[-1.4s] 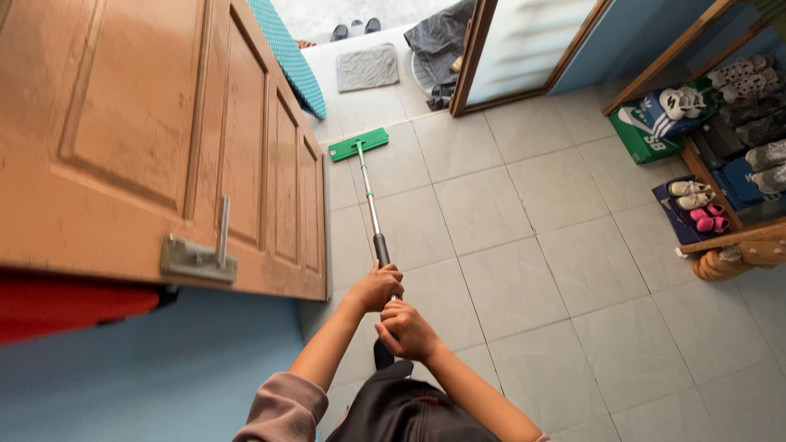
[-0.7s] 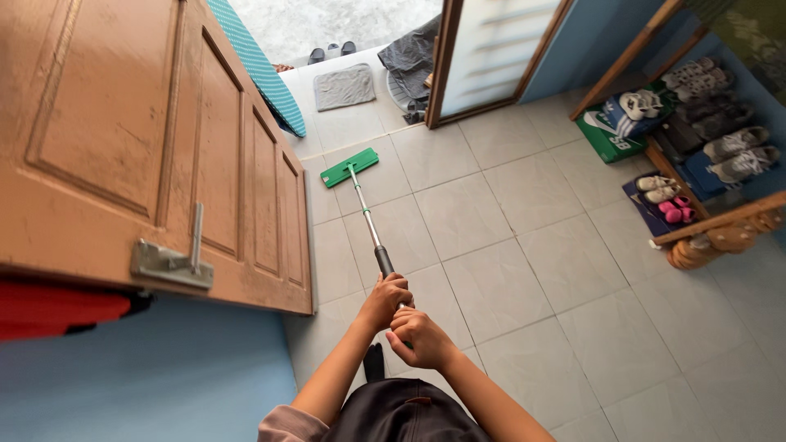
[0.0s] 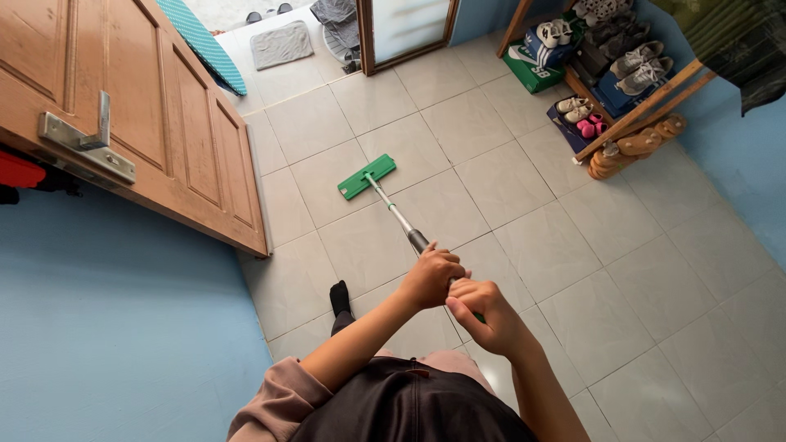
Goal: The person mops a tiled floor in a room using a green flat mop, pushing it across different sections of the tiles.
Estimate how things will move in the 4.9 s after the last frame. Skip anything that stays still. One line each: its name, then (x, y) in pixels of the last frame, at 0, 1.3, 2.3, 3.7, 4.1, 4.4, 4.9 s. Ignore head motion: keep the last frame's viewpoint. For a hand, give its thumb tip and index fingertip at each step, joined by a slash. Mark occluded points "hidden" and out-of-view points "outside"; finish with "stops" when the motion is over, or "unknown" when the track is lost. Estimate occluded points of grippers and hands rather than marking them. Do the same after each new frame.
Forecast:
green flat mop: (392, 206) (340, 58) (466, 204) (423, 55) (420, 48) (469, 84) (610, 141)
left hand: (467, 274)/(454, 284) (384, 138)/(378, 143) (554, 262)/(539, 265) (496, 110)/(481, 116) (485, 93)/(471, 103) (536, 131)/(519, 141) (707, 182)/(705, 175)
right hand: (449, 300)/(470, 315) (363, 120)/(371, 137) (567, 268)/(576, 300) (517, 87)/(508, 106) (502, 74)/(497, 91) (564, 125)/(559, 139) outside

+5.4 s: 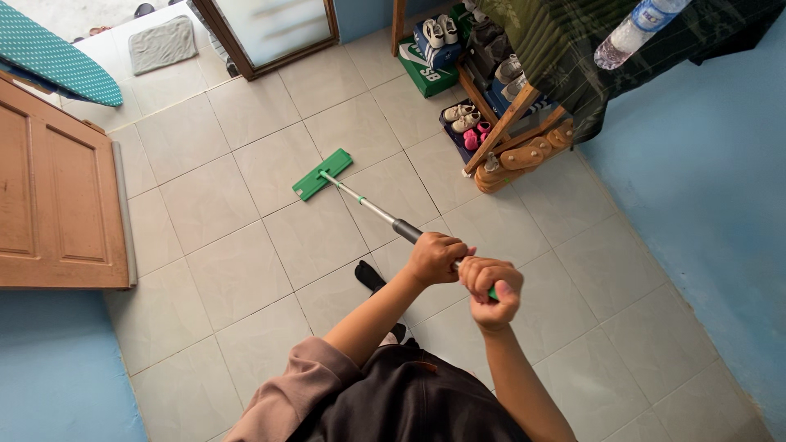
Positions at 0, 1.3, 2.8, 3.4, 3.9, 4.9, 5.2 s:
green flat mop: (362, 200) (295, 65) (505, 164) (420, 64) (415, 80) (558, 184) (521, 126)
left hand: (475, 251)/(457, 259) (367, 128)/(359, 138) (541, 248)/(542, 246) (462, 165)/(463, 164) (450, 180)/(452, 182) (620, 227)/(594, 243) (593, 177)/(570, 196)
right hand: (498, 285)/(491, 297) (365, 122)/(371, 140) (591, 272)/(587, 283) (478, 145)/(482, 165) (454, 181)/(457, 189) (720, 269)/(693, 286) (677, 194)/(653, 220)

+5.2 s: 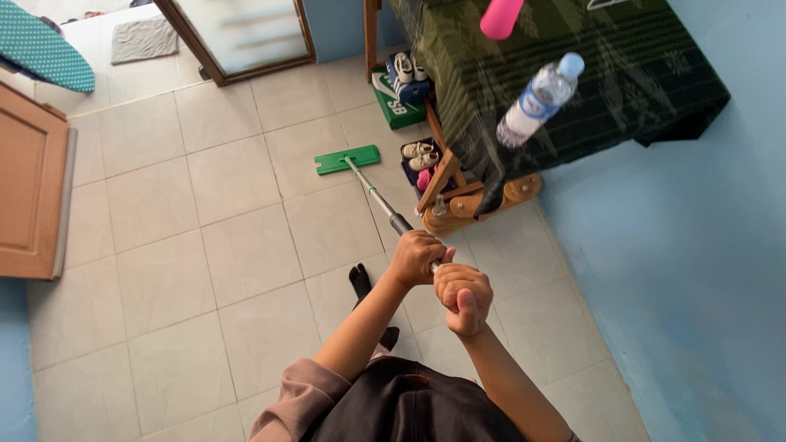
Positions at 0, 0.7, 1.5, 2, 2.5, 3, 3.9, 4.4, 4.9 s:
green flat mop: (372, 190) (330, 44) (386, 104) (504, 243) (497, 219) (402, 136) (354, 204) (390, 338) (308, 280)
left hand: (453, 250)/(431, 262) (382, 127)/(371, 136) (438, 174)/(427, 184) (573, 253)/(558, 274) (608, 243)/(587, 258) (506, 165)/(492, 184) (435, 231)/(428, 246) (463, 326)/(455, 346) (400, 296)/(394, 313)
right hand: (458, 290)/(457, 307) (365, 127)/(373, 144) (429, 194)/(434, 204) (630, 305)/(634, 318) (727, 277)/(686, 294) (570, 156)/(553, 189) (447, 264)/(461, 278) (520, 419)/(526, 412) (426, 354)/(438, 356)

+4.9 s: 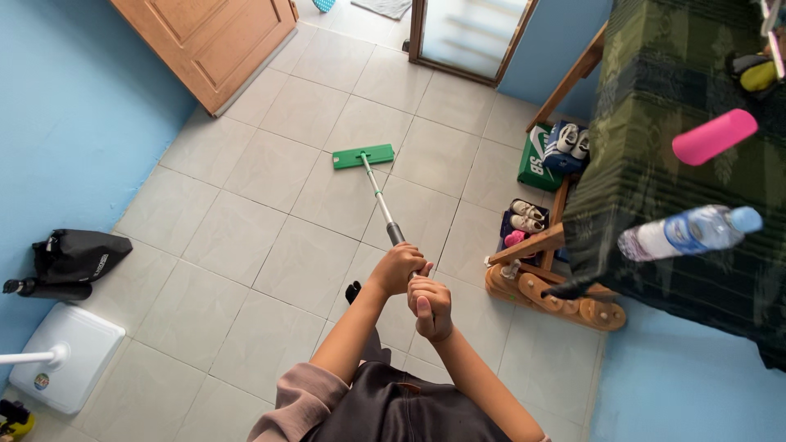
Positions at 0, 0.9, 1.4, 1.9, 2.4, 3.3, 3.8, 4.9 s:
green flat mop: (378, 194) (352, 55) (359, 2) outside outside outside outside outside
left hand: (429, 265)/(415, 274) (381, 136)/(375, 142) (386, 74)/(379, 79) (390, 46)/(383, 52) outside/(362, 4) outside/(356, 8) (394, 13)/(385, 24) (364, 37)/(357, 46)
right hand: (417, 295)/(423, 311) (352, 130)/(358, 141) (364, 51)/(369, 65) (369, 18)/(374, 31) outside outside outside/(387, 1) (347, 21)/(353, 27)

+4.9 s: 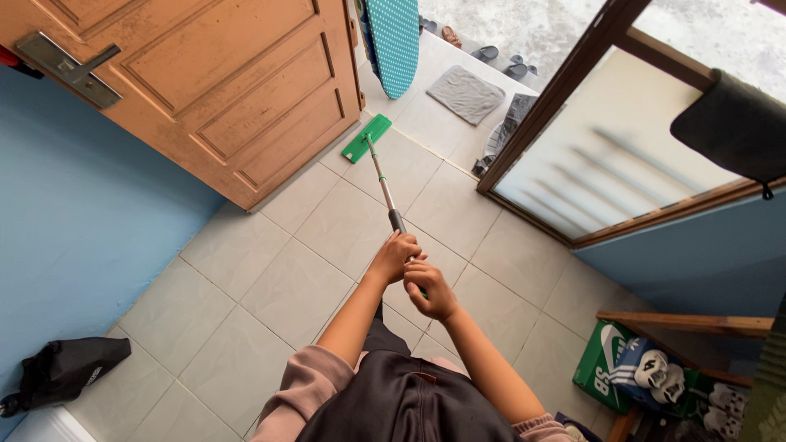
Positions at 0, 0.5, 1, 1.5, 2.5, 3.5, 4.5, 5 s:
green flat mop: (382, 179) (374, 154) (374, 189) (360, 293) outside outside (234, 385) outside
left hand: (424, 254)/(412, 262) (419, 230)/(407, 238) (433, 256)/(421, 262) (447, 354)/(423, 360) outside outside outside outside
right hand: (410, 288)/(415, 291) (399, 255)/(407, 260) (418, 287)/(426, 293) (430, 437)/(441, 433) outside outside outside outside

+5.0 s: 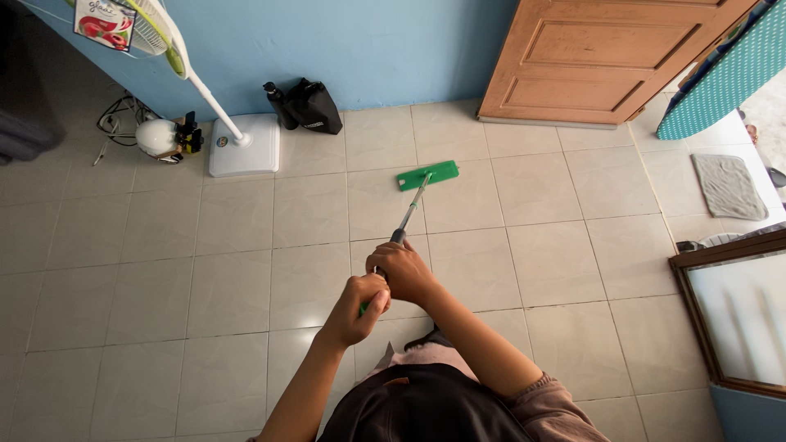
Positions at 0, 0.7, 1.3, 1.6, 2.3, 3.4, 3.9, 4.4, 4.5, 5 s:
green flat mop: (414, 204) (416, 172) (458, 107) (442, 122) (328, 223) (388, 89) (339, 131) (237, 216) (235, 217) (275, 152)
left hand: (384, 296)/(375, 311) (419, 279)/(418, 285) (477, 206)/(471, 214) (453, 226)/(442, 233) (322, 327)/(313, 330) (386, 190)/(382, 190) (333, 228)/(331, 232) (203, 322)/(204, 324) (201, 327)/(204, 328) (243, 258)/(242, 256)
right hand: (375, 279)/(376, 275) (392, 253)/(404, 259) (445, 191)/(450, 196) (422, 210)/(429, 215) (302, 304)/(313, 296) (367, 173)/(378, 177) (317, 203)/(326, 209) (208, 279)/(225, 287) (207, 284)/(222, 290) (252, 226)/(263, 231)

